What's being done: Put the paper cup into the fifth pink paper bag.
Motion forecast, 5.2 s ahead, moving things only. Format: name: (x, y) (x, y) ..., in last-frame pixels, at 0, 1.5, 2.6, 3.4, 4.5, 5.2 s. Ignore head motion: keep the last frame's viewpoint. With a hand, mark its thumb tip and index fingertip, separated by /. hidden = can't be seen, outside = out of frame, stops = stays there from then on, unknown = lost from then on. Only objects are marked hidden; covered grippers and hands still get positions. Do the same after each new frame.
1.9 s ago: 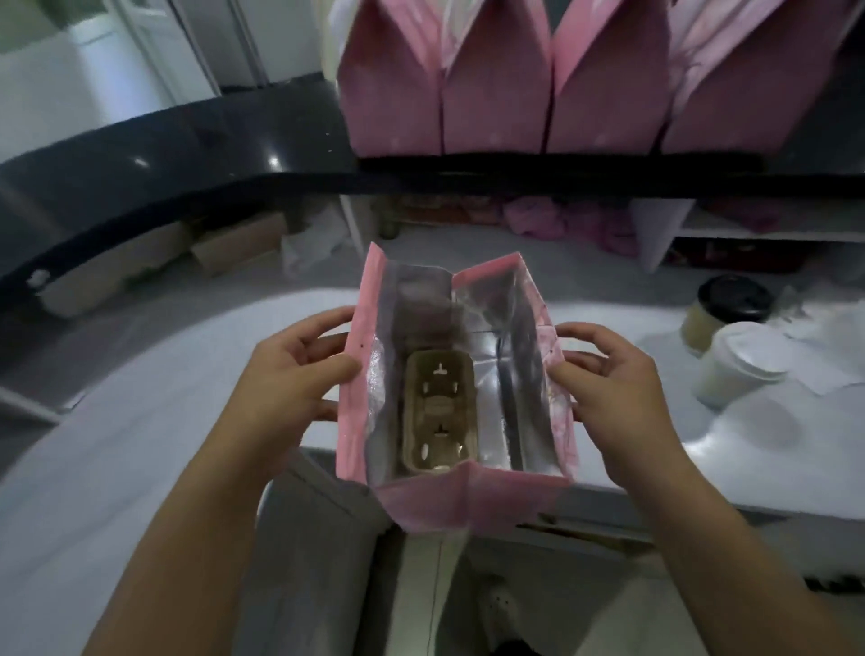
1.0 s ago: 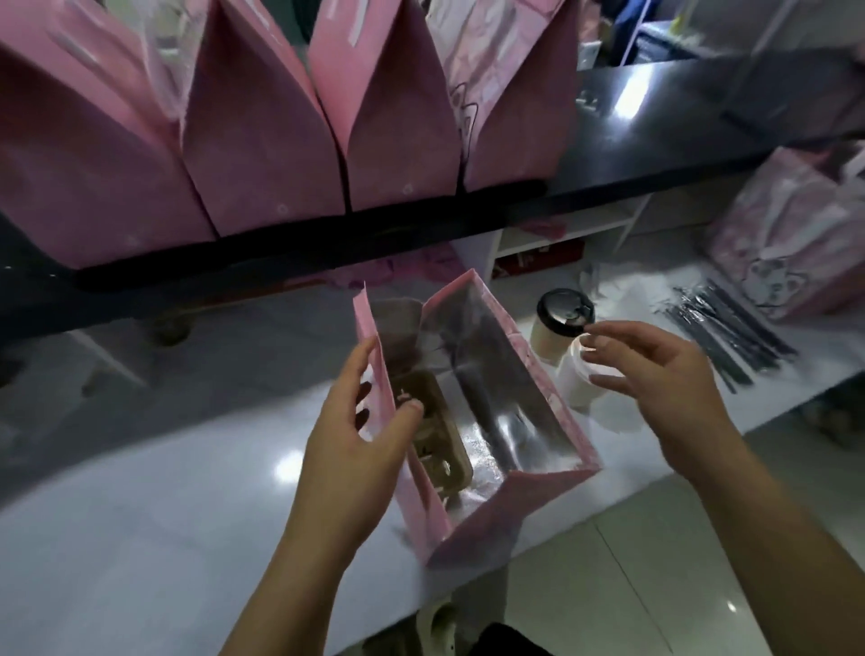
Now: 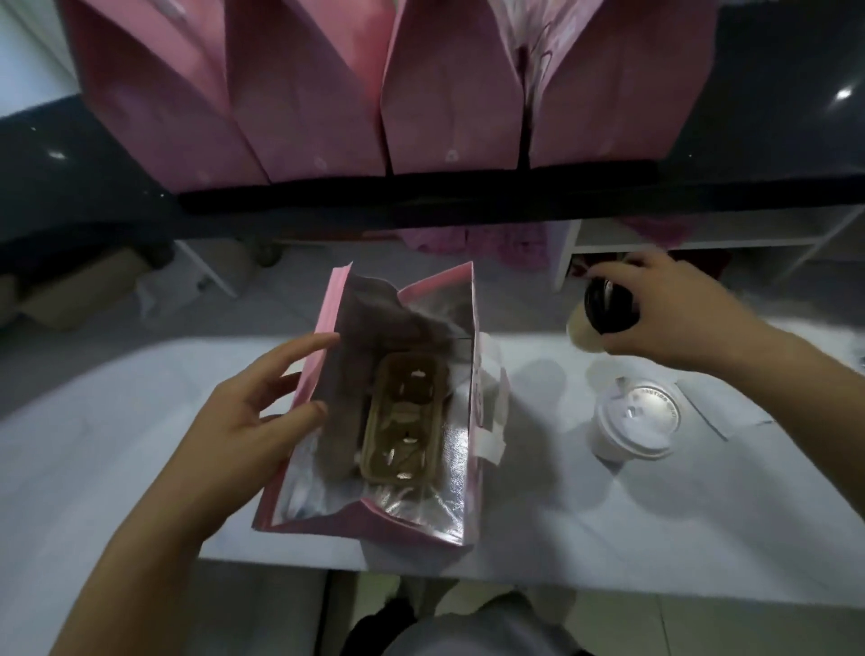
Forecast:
pink paper bag with cat print: (385, 413) (477, 405) (480, 415) (435, 414) (479, 423) (482, 422)
brown paper cup with black lid: (603, 311) (397, 446) (409, 471) (424, 475) stops
white paper cup with white lid: (635, 422) (635, 422) (635, 422) (622, 419) (383, 372) (405, 384)
left hand: (318, 399)/(334, 335) (241, 402)/(240, 333) (245, 409)/(265, 346) (294, 397)/(303, 338) (258, 422)/(269, 354) (250, 425)/(264, 358)
right hand: (597, 344)/(584, 269) (374, 466)/(365, 403) (387, 507)/(384, 431) (601, 433)/(617, 362) (361, 393)/(351, 328) (388, 388)/(385, 345)

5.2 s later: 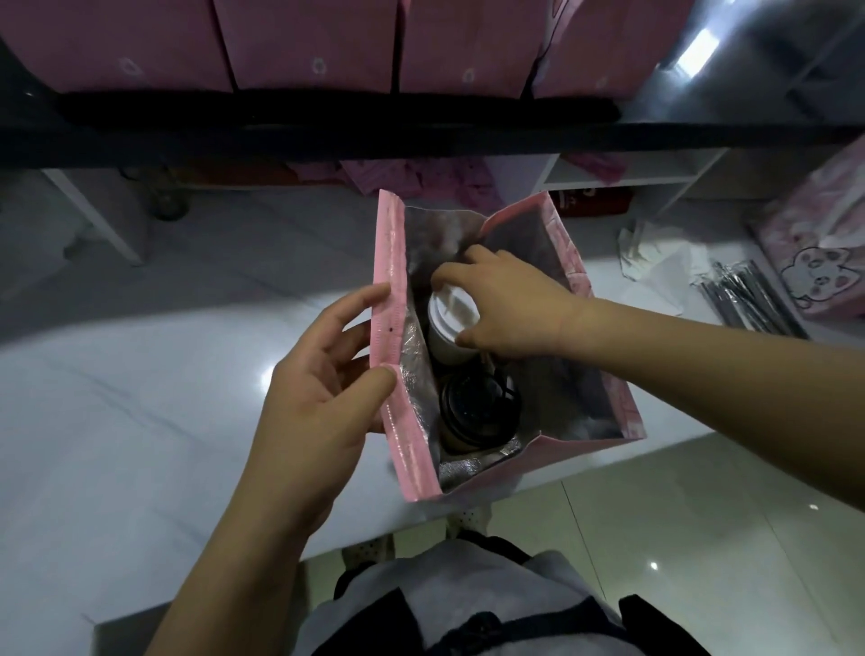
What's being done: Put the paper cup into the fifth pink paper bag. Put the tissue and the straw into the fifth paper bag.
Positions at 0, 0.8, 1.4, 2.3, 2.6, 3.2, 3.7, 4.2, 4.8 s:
pink paper bag with cat print: (497, 354) (498, 352) (500, 356) (844, 273) stops
white paper cup with white lid: (453, 322) (443, 333) (464, 335) (668, 383) hidden hidden hidden hidden hidden
pair of wrapped black straws: hidden hidden hidden hidden hidden (743, 331) (728, 316) (854, 307) (839, 328)
single wrapped black straw: hidden hidden hidden hidden hidden hidden (745, 317) (774, 301) (814, 277)
left hand: (384, 375)/(396, 291) (390, 376)/(399, 292) (399, 365)/(397, 281) (821, 557)/outside (804, 521)/(795, 435) (751, 323)/(730, 307) (728, 312)/(721, 291) (841, 310)/(826, 289) (844, 319)/(814, 310)
right hand: (455, 325)/(434, 283) (448, 338)/(437, 315) (457, 337)/(438, 293) outside outside outside outside/(858, 312) outside (841, 314)/(816, 303)

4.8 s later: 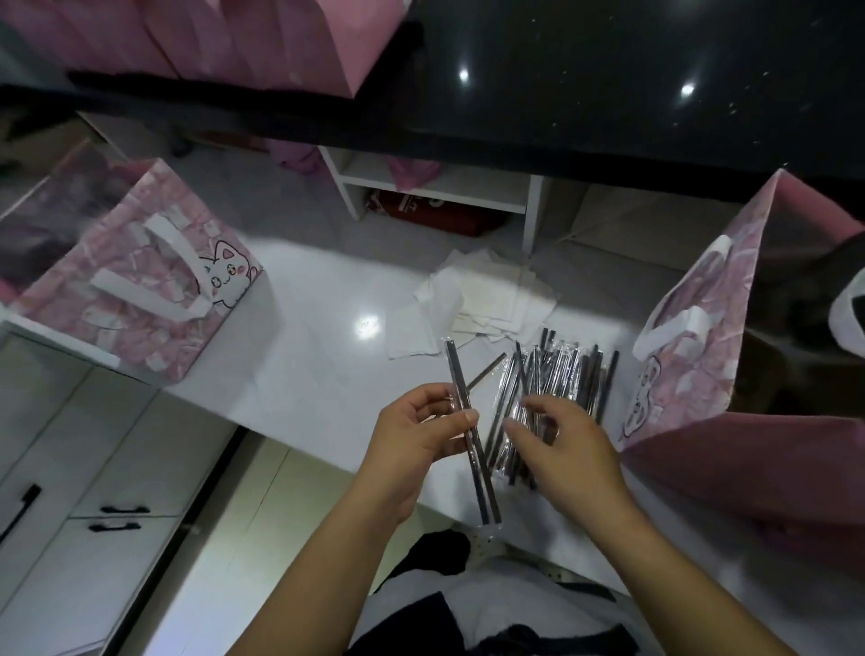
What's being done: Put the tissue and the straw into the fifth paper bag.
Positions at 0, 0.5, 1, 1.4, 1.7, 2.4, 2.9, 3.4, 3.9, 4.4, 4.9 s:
pair of wrapped black straws: (472, 430) (479, 415) (515, 410) (516, 399) (508, 391) (507, 385) (511, 402) (524, 404) (529, 414) (517, 419) (501, 370)
white tissue: (419, 322) (419, 322) (419, 322) (421, 330) (389, 351) (454, 396) (462, 420) (512, 406) (531, 404) (512, 412) (506, 382)
left hand: (475, 419)/(464, 393) (488, 404)/(471, 388) (417, 330)/(415, 313) (397, 344)/(393, 337) (371, 381)/(384, 362) (451, 409)/(461, 392) (473, 402)/(482, 377) (502, 378)/(513, 380) (526, 398)/(537, 389) (519, 406)/(524, 394) (500, 360)/(510, 353)
right hand: (502, 421)/(511, 399) (479, 432)/(477, 429) (505, 430)/(506, 432) (504, 424)/(504, 422) (498, 414)/(498, 412) (481, 414)/(477, 403) (497, 434)/(493, 423) (512, 438)/(521, 433) (522, 442)/(518, 438) (511, 446)/(501, 440) (503, 423)/(509, 412)

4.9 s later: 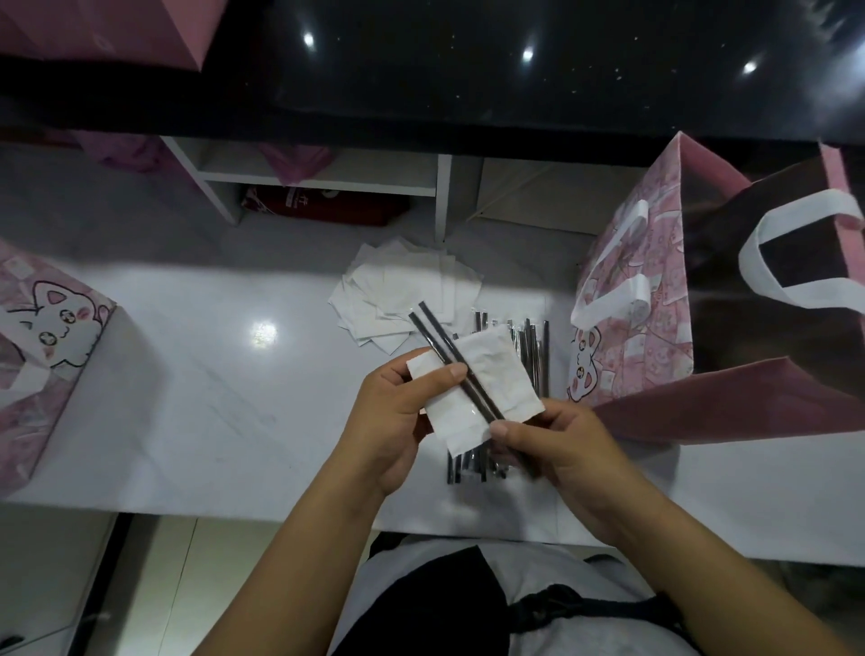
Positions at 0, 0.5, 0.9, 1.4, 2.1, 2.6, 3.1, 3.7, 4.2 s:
pair of wrapped black straws: (466, 379) (459, 380) (491, 392) (520, 411) (484, 410) (508, 437) (483, 549) (164, 614) outside
white tissue: (473, 390) (480, 388) (513, 404) (543, 420) (515, 412) (537, 439) (555, 550) (262, 606) outside
white tissue: (408, 281) (408, 281) (408, 281) (418, 276) (502, 456) (539, 496) (593, 592) (250, 648) outside
left hand: (466, 369)/(469, 356) (460, 382)/(465, 366) (396, 297)/(390, 287) (405, 271)/(399, 271) (472, 400)/(505, 376) (523, 476)/(539, 436) (578, 565)/(553, 509) (243, 647)/(246, 592) outside
right hand: (487, 437)/(482, 420) (515, 420)/(510, 401) (543, 434)/(545, 408) (576, 456)/(579, 430) (560, 441)/(543, 414) (575, 474)/(561, 445) (554, 559)/(524, 517) outside/(294, 622) outside

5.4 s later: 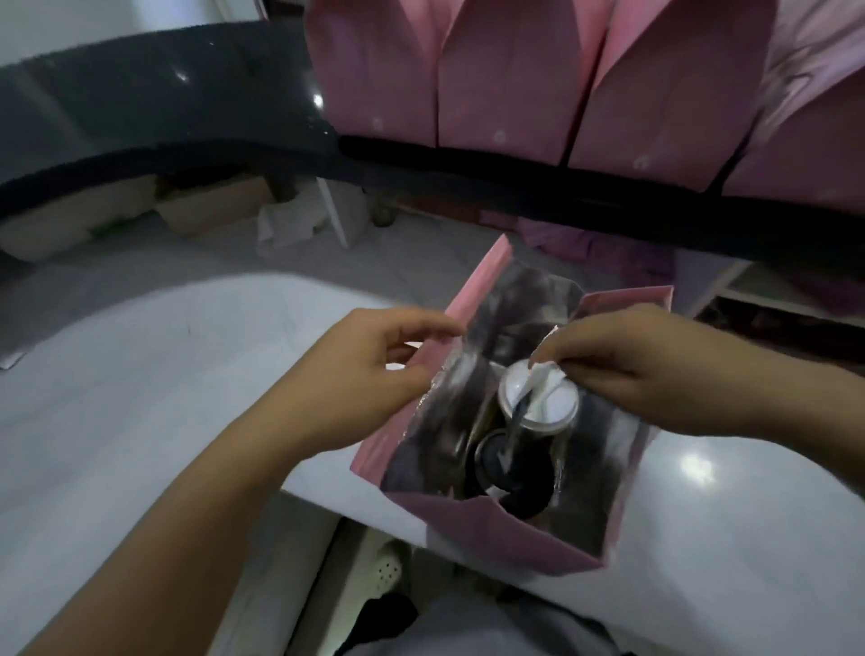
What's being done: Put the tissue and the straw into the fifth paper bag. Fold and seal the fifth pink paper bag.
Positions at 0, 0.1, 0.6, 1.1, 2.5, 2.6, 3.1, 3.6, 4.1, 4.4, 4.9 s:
pink paper bag with cat print: (514, 413) (506, 413) (449, 399) (472, 392) (546, 465) (560, 475) (608, 513) (614, 545) (594, 524) (600, 544) (609, 558)
pair of wrapped black straws: (518, 419) (485, 409) hidden hidden hidden hidden hidden hidden hidden hidden hidden
white tissue: (543, 383) (497, 395) hidden hidden hidden hidden hidden hidden hidden hidden hidden
white tissue: (543, 383) (497, 395) hidden hidden hidden hidden hidden hidden hidden hidden hidden
left hand: (422, 372)/(469, 329) (411, 361)/(457, 319) (398, 314)/(451, 271) (385, 258)/(378, 199) (429, 357)/(427, 345) (443, 352)/(426, 336) (460, 386)/(480, 395) (450, 425)/(478, 423) (478, 453)/(499, 441) (594, 509)/(603, 497) (493, 508)/(508, 490)
right hand: (561, 364)/(531, 367) (511, 373)/(495, 379) (506, 339)/(494, 329) (740, 399)/(678, 386) (626, 354)/(625, 338) (638, 357)/(651, 341) (685, 388)/(684, 383) (738, 462)/(708, 396) (714, 504)/(682, 471) (610, 506)/(605, 508) (717, 551)/(705, 526)

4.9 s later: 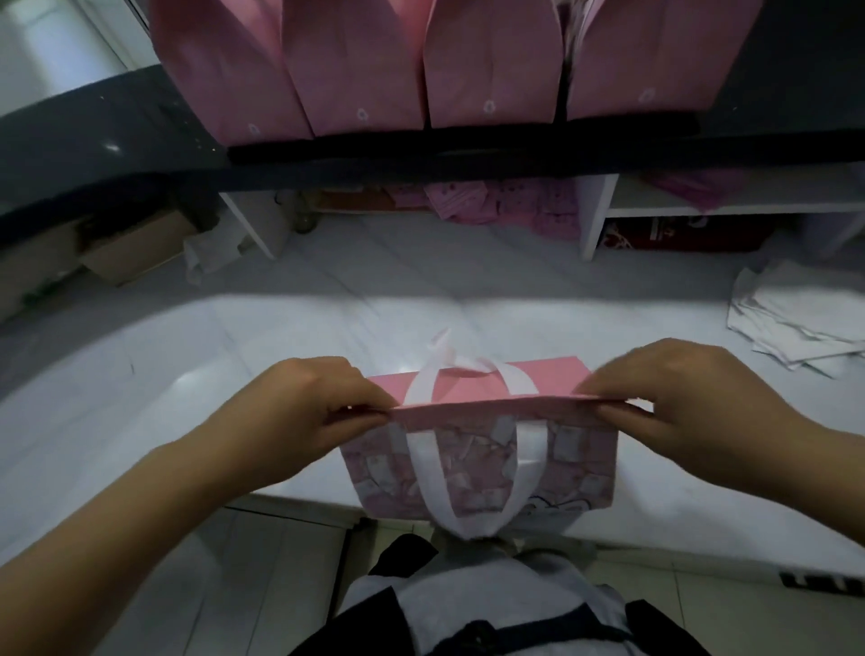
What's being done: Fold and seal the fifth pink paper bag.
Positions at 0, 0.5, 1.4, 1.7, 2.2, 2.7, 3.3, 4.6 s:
pink paper bag with cat print: (484, 440) (484, 460) (391, 408) (376, 384) (383, 377) (393, 377) (376, 383) (406, 380)
left hand: (382, 425)/(399, 410) (344, 422)/(365, 405) (321, 275)/(333, 271) (273, 330)/(264, 295) (323, 421)/(369, 416) (267, 384)/(283, 376) (307, 346)/(318, 354) (325, 385)/(363, 404)
right hand: (591, 417)/(578, 399) (625, 396)/(616, 406) (441, 422)/(467, 428) (429, 430)/(420, 423) (440, 394)/(421, 381) (500, 438)/(498, 454) (388, 501)/(378, 495) (456, 405)/(446, 400)

